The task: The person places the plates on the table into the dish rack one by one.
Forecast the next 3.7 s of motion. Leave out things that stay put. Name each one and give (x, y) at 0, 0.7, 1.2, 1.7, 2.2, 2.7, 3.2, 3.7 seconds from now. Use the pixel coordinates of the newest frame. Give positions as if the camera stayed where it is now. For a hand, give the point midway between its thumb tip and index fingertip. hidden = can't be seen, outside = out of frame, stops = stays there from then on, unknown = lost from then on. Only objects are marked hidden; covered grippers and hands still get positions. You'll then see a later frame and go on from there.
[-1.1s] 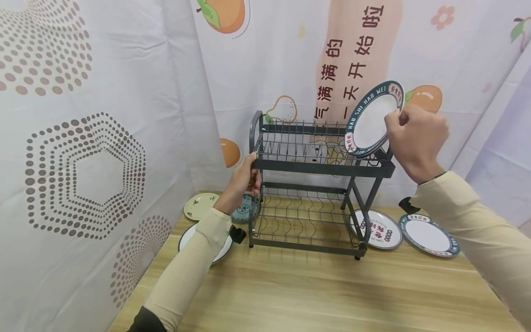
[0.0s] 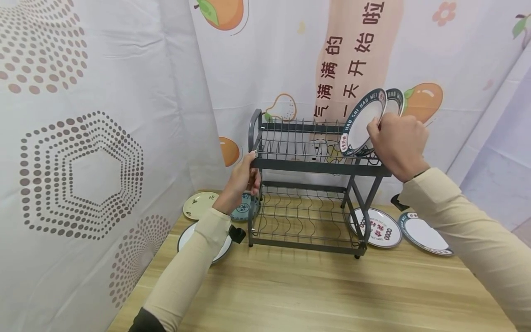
right hand: (384, 127) (386, 132) (406, 144) (422, 160) (439, 181) (443, 194) (446, 205) (453, 217)

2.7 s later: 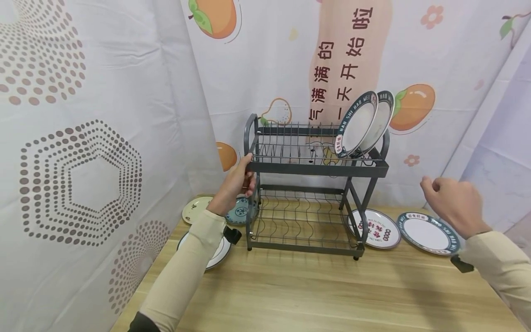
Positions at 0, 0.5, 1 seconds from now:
right hand: (436, 191) (440, 203) (447, 215)

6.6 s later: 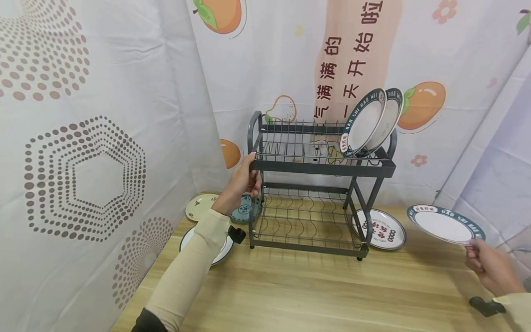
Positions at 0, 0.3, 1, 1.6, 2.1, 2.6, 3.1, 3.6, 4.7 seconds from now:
white plate with teal lettered rim: (446, 225) (443, 221) (441, 210) (444, 202) (446, 197) (453, 194) (455, 188) (455, 183) (461, 168)
right hand: (472, 246) (472, 242) (474, 232) (480, 228) (480, 222) (487, 217) (493, 215) (492, 207) (499, 195)

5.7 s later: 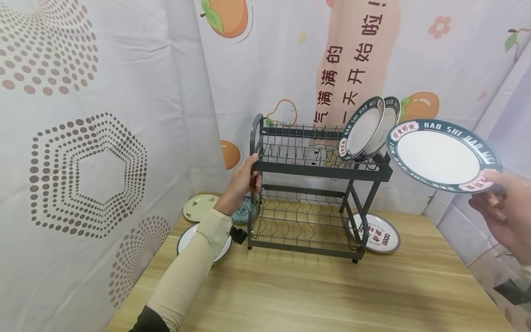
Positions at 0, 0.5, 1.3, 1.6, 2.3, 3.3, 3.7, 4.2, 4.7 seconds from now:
white plate with teal lettered rim: (443, 156) (425, 146) (395, 130) (383, 126) (365, 122) (348, 125) stops

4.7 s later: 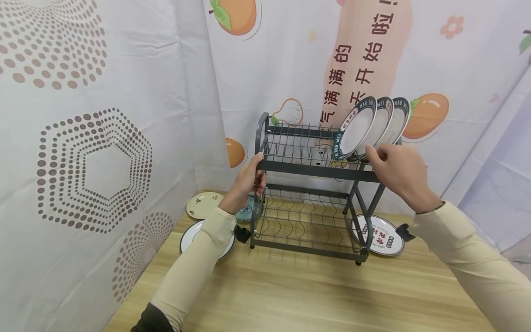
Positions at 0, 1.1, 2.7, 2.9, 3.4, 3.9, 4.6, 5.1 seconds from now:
right hand: (378, 157) (413, 190) (413, 243) (413, 249) (412, 257) (407, 264) (395, 261) (400, 253)

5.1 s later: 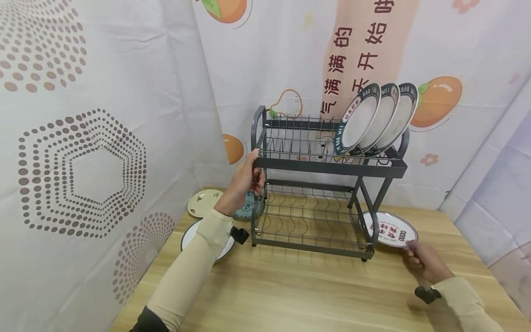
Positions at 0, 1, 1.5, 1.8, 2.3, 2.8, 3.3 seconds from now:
white plate with red characters: (389, 230) (404, 227) (411, 223) (414, 219) (418, 216) (422, 213) (430, 213)
right hand: (408, 249) (426, 246) (437, 243) (442, 239) (449, 238) (456, 238) (468, 240)

